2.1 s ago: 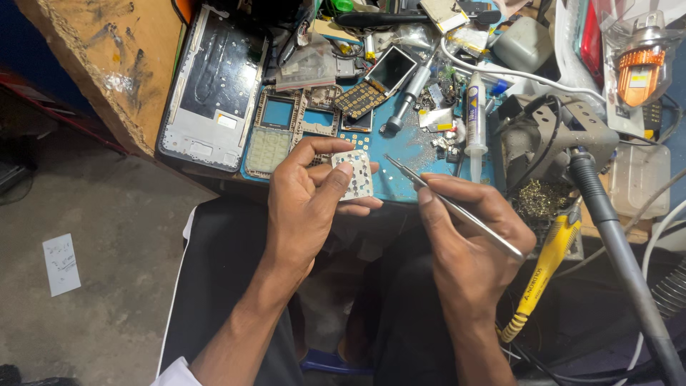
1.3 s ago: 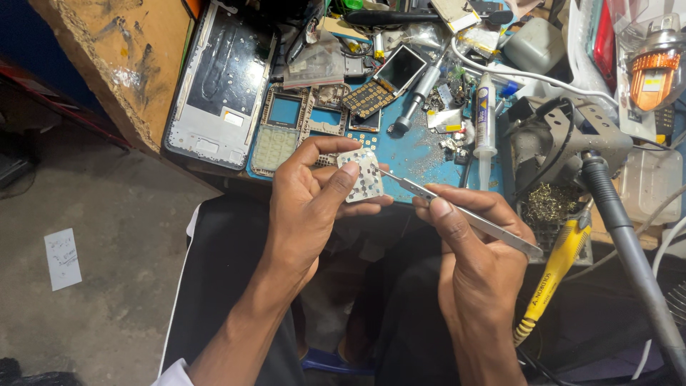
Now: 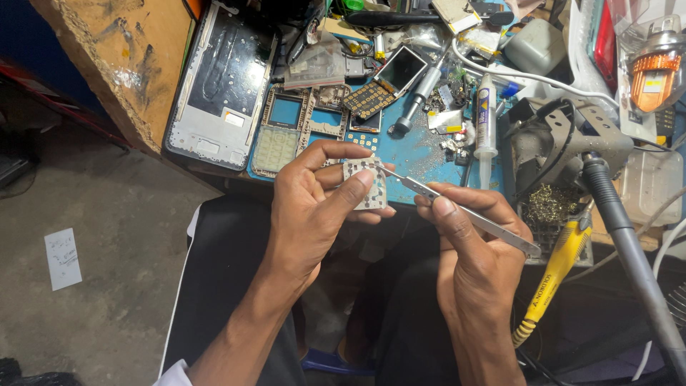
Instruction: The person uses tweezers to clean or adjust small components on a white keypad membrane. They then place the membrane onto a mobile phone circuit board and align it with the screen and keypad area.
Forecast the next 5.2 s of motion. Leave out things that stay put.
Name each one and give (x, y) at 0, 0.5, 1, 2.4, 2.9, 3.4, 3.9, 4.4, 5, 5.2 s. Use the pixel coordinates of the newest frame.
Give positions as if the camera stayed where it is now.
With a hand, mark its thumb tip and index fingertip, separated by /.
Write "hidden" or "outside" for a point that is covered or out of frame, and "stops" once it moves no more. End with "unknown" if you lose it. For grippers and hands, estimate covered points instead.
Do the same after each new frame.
metal tweezers: (461, 211) (456, 217) (460, 220) (457, 222) stops
right hand: (443, 205)/(448, 193) (429, 211)/(438, 195) (432, 214)/(445, 200) (429, 212)/(438, 201) stops

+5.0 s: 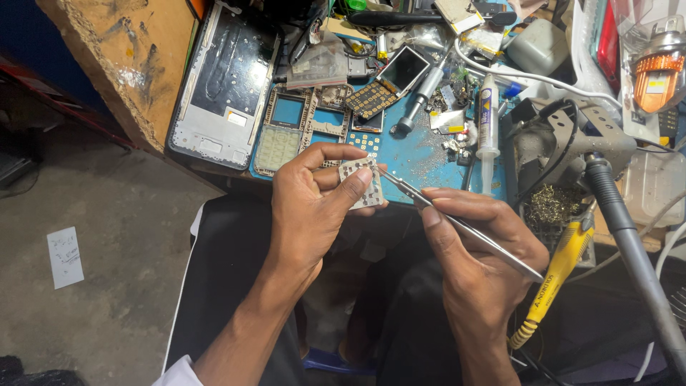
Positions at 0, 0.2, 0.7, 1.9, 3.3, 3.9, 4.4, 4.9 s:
left hand: (369, 171)/(365, 154) (370, 170)/(364, 154) (369, 171)/(364, 154) (368, 170)/(365, 154) (369, 172)/(366, 156) (374, 177)/(374, 156) (375, 181)/(378, 163) (377, 179)/(381, 158)
right hand: (432, 211)/(440, 202) (429, 213)/(438, 201) (432, 214)/(440, 202) (429, 214)/(438, 202) (426, 214)/(435, 204) (436, 208)/(447, 196) (447, 210)/(457, 194) (446, 203)/(445, 188)

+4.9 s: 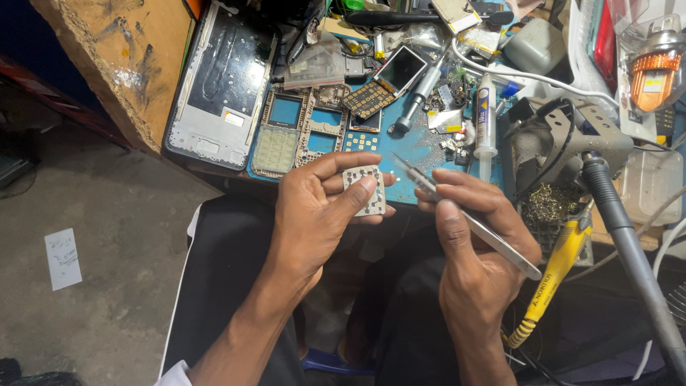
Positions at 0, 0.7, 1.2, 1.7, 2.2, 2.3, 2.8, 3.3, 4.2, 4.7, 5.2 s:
white keypad membrane: (364, 191) (389, 212) (387, 214) (385, 210) (376, 197) (375, 197) (382, 202) (389, 205) (387, 195) (370, 176) (361, 172)
metal tweezers: (467, 217) (456, 209) (453, 209) (450, 211) (451, 215) (451, 215) (444, 218) (448, 219) (450, 219) (474, 210) (485, 216)
left hand: (374, 178)/(378, 157) (402, 204)/(396, 158) (403, 205)/(395, 156) (395, 200)/(392, 161) (382, 185)/(380, 159) (383, 185)/(380, 159) (394, 190)/(391, 163) (399, 193)/(401, 161) (391, 184)/(396, 163) (369, 176)/(368, 151) (361, 175)/(358, 147)
right hand: (443, 202)/(443, 187) (416, 203)/(417, 190) (409, 206)/(413, 191) (412, 204)/(411, 191) (423, 203)/(420, 189) (426, 203)/(419, 189) (409, 208)/(405, 201) (411, 209)/(408, 204) (412, 202)/(410, 199) (450, 194)/(447, 182) (452, 208)/(456, 195)

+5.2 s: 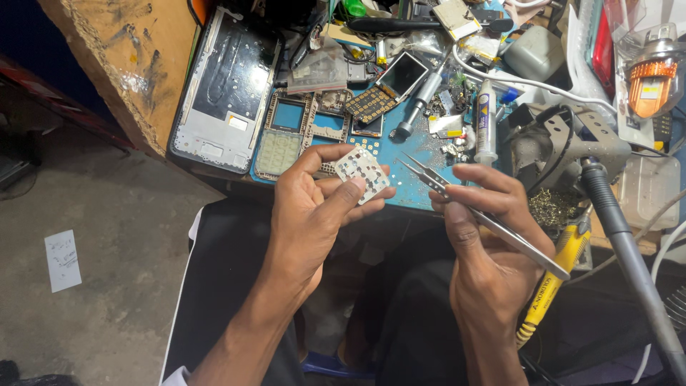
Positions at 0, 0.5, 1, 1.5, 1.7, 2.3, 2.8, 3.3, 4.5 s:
white keypad membrane: (361, 175) (354, 170) (355, 171) (355, 171) (356, 171) (357, 171) (366, 181) (370, 188) (370, 187)
metal tweezers: (485, 219) (459, 220) (460, 219) (460, 219) (460, 218) (474, 217) (478, 215) (477, 216) (475, 222)
left hand: (362, 178)/(358, 151) (353, 170)/(347, 148) (355, 170)/(349, 146) (355, 171)/(347, 146) (355, 171)/(347, 146) (358, 174)/(352, 148) (366, 180)/(379, 171) stops
right hand: (452, 211)/(456, 198) (426, 213)/(433, 196) (425, 213)/(433, 195) (426, 213)/(433, 198) (426, 213)/(434, 197) (442, 209)/(451, 195) (450, 207)/(458, 192) (446, 207)/(456, 194) (441, 211)/(452, 197)

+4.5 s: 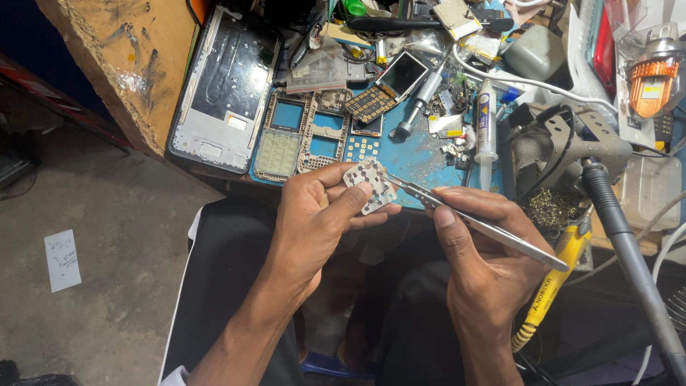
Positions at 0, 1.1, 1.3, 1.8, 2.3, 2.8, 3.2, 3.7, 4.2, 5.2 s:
right hand: (442, 211)/(452, 197) (445, 210)/(457, 198) (443, 210)/(454, 197) (439, 210)/(449, 199) (437, 213)/(446, 203) (435, 215)/(444, 205) stops

